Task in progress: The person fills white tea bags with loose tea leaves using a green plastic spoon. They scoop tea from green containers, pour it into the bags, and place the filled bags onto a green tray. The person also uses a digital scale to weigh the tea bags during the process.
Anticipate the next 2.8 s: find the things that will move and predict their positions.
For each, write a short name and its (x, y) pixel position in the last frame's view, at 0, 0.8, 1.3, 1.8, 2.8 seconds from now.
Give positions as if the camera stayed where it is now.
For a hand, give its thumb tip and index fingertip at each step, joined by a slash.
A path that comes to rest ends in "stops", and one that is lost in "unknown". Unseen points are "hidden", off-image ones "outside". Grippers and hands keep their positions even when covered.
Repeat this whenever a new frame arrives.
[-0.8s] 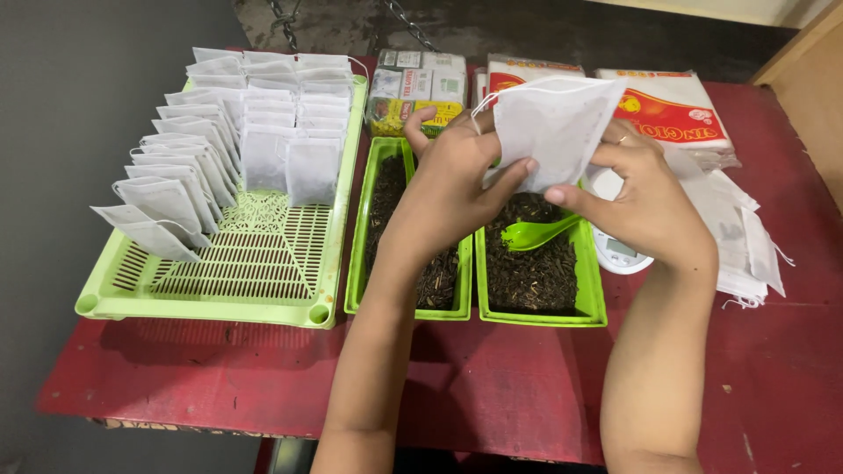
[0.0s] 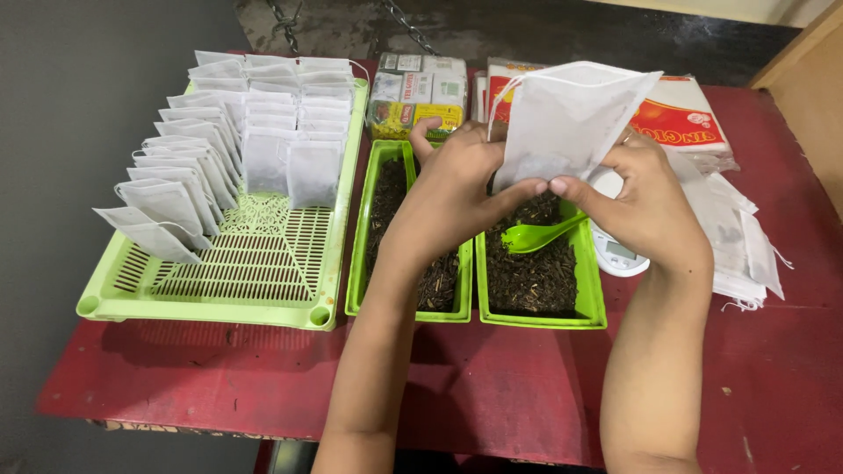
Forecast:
white drawstring tea bag: (566, 129) (565, 132) (559, 129) (550, 172) (537, 194)
left hand: (542, 189)/(522, 179) (532, 189)/(514, 180) (535, 184)/(515, 180) (519, 221)/(523, 178) (532, 175)/(529, 167)
right hand: (551, 179)/(557, 176) (540, 189)/(540, 186) (536, 188)/(531, 188) (558, 168)/(567, 178) (555, 165)/(540, 154)

